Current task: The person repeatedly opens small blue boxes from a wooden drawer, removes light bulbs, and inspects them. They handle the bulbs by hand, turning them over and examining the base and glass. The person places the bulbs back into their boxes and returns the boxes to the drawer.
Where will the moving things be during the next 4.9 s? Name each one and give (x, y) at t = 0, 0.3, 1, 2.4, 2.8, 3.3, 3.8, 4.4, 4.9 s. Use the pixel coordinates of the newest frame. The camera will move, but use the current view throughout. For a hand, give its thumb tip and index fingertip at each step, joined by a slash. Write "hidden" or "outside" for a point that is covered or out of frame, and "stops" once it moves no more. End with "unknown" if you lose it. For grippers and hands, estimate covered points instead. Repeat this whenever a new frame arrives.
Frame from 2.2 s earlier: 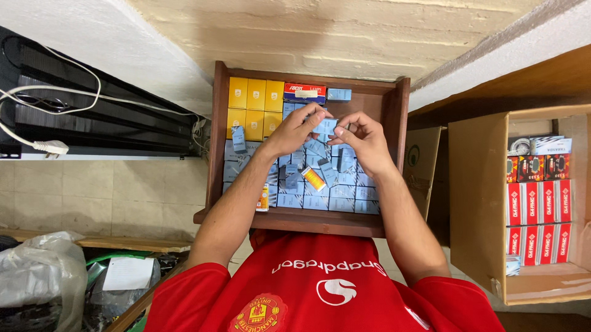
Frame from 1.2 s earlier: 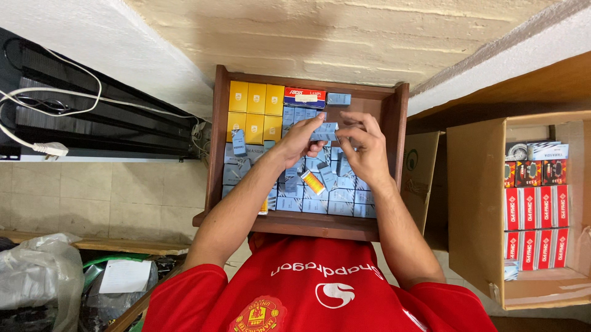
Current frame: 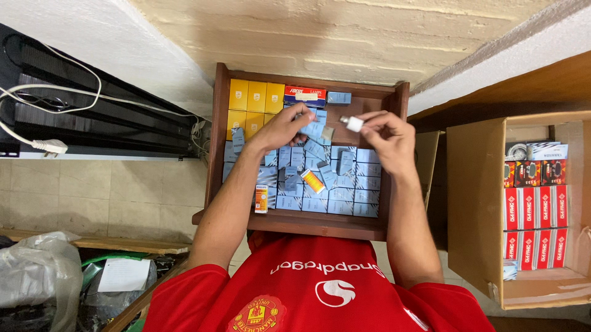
small light blue bulb box: (313, 128) (320, 140) (321, 156) (321, 156) (321, 156) (322, 153) (321, 136) stops
small bulb with white sleeve: (352, 123) (345, 130) (343, 132) (340, 131) (341, 129) (347, 129) (340, 134) (347, 126) (345, 127)
left hand: (310, 113)/(311, 122) (326, 150)/(329, 121) (334, 142)/(333, 128) (336, 139)/(334, 123) (335, 136)/(333, 125) (325, 173)/(324, 143) (318, 153)/(328, 117) (324, 148)/(336, 127) (326, 152)/(336, 130)
right hand: (359, 129)/(362, 127) (352, 133)/(355, 133) (345, 141)/(350, 123) (339, 138)/(344, 119) (337, 135)/(343, 118) (341, 136)/(350, 120) (340, 142)/(349, 131) (348, 130)/(355, 123) (350, 130)/(358, 121)

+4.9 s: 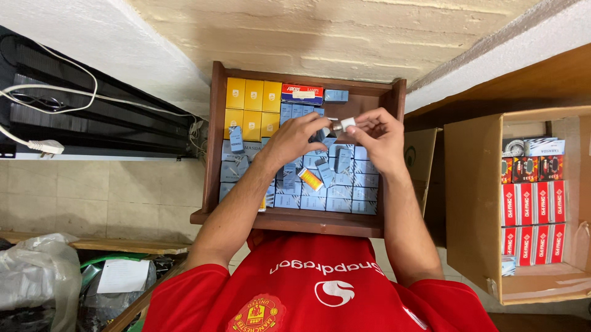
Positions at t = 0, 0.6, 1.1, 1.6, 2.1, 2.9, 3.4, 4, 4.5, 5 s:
small light blue bulb box: (321, 134) (328, 128) (328, 131) (329, 127) (333, 131) (331, 129) (361, 113) (328, 120) (329, 121) (330, 114)
left hand: (324, 150)/(334, 128) (329, 145)/(327, 118) (328, 142)/(330, 119) (330, 131)/(331, 106) (333, 131)/(337, 113) (331, 129)/(330, 111) (314, 112)/(317, 98) (315, 144)/(317, 140) (306, 151)/(319, 135) (304, 174)/(306, 149)
right hand: (348, 127)/(356, 118) (340, 128)/(342, 120) (339, 132)/(334, 127) (342, 127)/(343, 114) (349, 121)/(354, 109) (328, 147)/(338, 115) (347, 126)/(366, 96) (329, 130)/(334, 111) (329, 132)/(333, 110) (316, 165)/(317, 143)

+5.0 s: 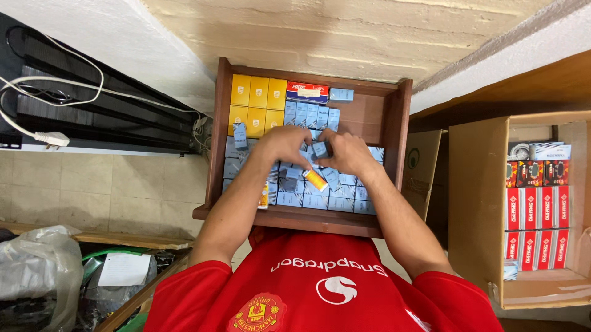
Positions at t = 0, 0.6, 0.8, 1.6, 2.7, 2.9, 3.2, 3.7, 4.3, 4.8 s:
small light blue bulb box: (319, 149) (331, 122) (332, 118) (330, 121) (317, 117) (323, 115) (325, 107) (321, 108) (315, 135) hidden
glass bulb with metal base: hidden hidden hidden hidden hidden hidden (330, 118) (332, 117) (340, 129) (332, 114)
white protective bulb sleeve: hidden hidden hidden hidden hidden hidden (330, 118) (333, 117) (348, 125) (342, 113)
left hand: (306, 173)/(309, 148) (332, 133)/(335, 106) (331, 129)/(331, 108) (322, 136)/(308, 133) (323, 132)/(325, 124) (324, 133)/(318, 129) (329, 126)/(320, 119) (329, 125)/(328, 111) (318, 155)/(320, 137) (332, 122)/(332, 107)
right hand: (318, 164)/(320, 142) (341, 124)/(334, 109) (337, 131)/(336, 117) (334, 140)/(345, 125) (327, 141)/(328, 115) (329, 130)/(333, 116) (341, 118)/(345, 112) (339, 120)/(338, 112) (359, 122)/(356, 120) (350, 116)/(350, 99)

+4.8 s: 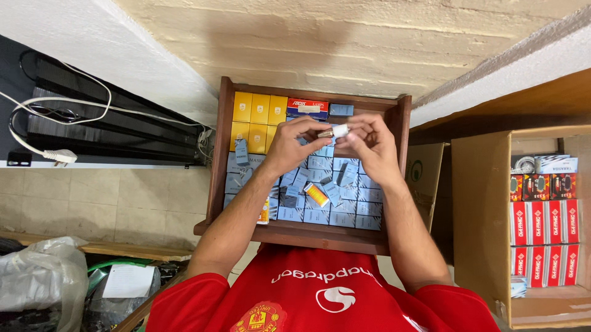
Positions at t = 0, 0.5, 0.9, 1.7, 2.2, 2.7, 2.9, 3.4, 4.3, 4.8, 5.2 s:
glass bulb with metal base: (331, 133) (333, 133) (331, 116) (382, 136) (398, 146) (386, 190) (385, 228) (375, 161) (389, 126) (390, 132) (387, 129)
white protective bulb sleeve: (341, 131) (374, 130) (355, 134) hidden hidden hidden (338, 139) (344, 134) (425, 126) (408, 130) (405, 127)
left hand: (330, 141)/(331, 125) (324, 139)/(328, 131) (324, 128)/(335, 113) (377, 164)/(369, 131) (392, 160)/(385, 136) (381, 207)/(387, 172) (374, 242)/(377, 202) (372, 171)/(372, 156) (384, 138)/(380, 114) (392, 148)/(387, 120) (388, 143)/(385, 117)
right hand: (349, 135)/(349, 118) (364, 136)/(369, 120) (347, 138)/(349, 120) (351, 148)/(345, 135) (337, 165)/(335, 144) (334, 144)/(332, 133) (332, 147)/(333, 136) (337, 141)/(340, 120) (426, 138)/(442, 121) (404, 141)/(424, 127) (395, 134)/(417, 119)

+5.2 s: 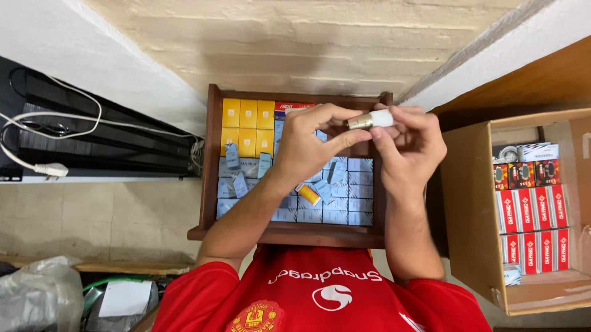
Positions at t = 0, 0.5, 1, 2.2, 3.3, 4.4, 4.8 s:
small light blue bulb box: hidden (289, 145) (308, 138) (310, 135) (315, 137) stops
glass bulb with metal base: (366, 121) (337, 128) (331, 124) (324, 131) (320, 135) hidden hidden
white protective bulb sleeve: (382, 118) (347, 124) (343, 123) (328, 130) (320, 135) hidden hidden
left hand: (367, 133)/(362, 109) (293, 161)/(285, 130) (304, 148)/(313, 130) (316, 142)/(315, 123) (316, 143)/(316, 134) (311, 138)/(316, 121) (311, 138)/(318, 122)
right hand: (375, 125)/(394, 110) (342, 128)/(354, 113) (338, 128)/(350, 115) (322, 137)/(330, 128) (327, 139)/(323, 128) (325, 129)/(323, 125) (323, 134)/(322, 130)

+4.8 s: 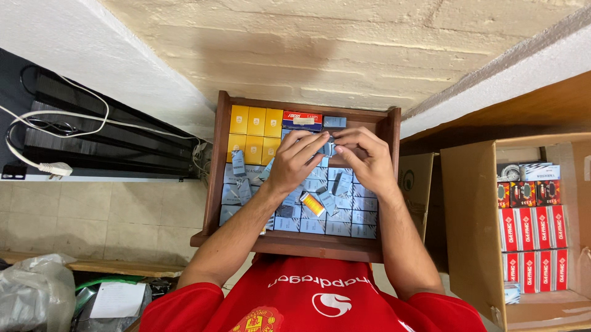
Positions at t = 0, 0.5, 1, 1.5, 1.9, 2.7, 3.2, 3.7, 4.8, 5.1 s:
small light blue bulb box: (327, 148) (332, 152) (329, 151) (330, 152) (349, 137) (342, 132) (338, 133) (331, 131) stops
small light blue bulb box: (342, 184) (342, 184) (342, 184) (342, 184) (342, 184) (342, 184) (342, 184) (342, 184) (342, 184) (335, 159)
left hand: (321, 148)/(330, 134) (325, 154)/(334, 138) (324, 153)/(334, 137) (326, 155)/(335, 142) (309, 157)/(314, 140) (333, 179)/(332, 157) (330, 182)/(331, 158) (327, 183)/(331, 158) (301, 141)/(308, 136) (326, 161)/(328, 149)
right hand: (335, 146)/(334, 142) (339, 149)/(340, 148) (336, 153)/(335, 148) (334, 151)/(334, 142) (339, 140)/(360, 134) (342, 140)/(351, 130) (338, 140)/(347, 129) (335, 139)/(343, 129) (338, 203)/(342, 174) (331, 179)/(334, 145)

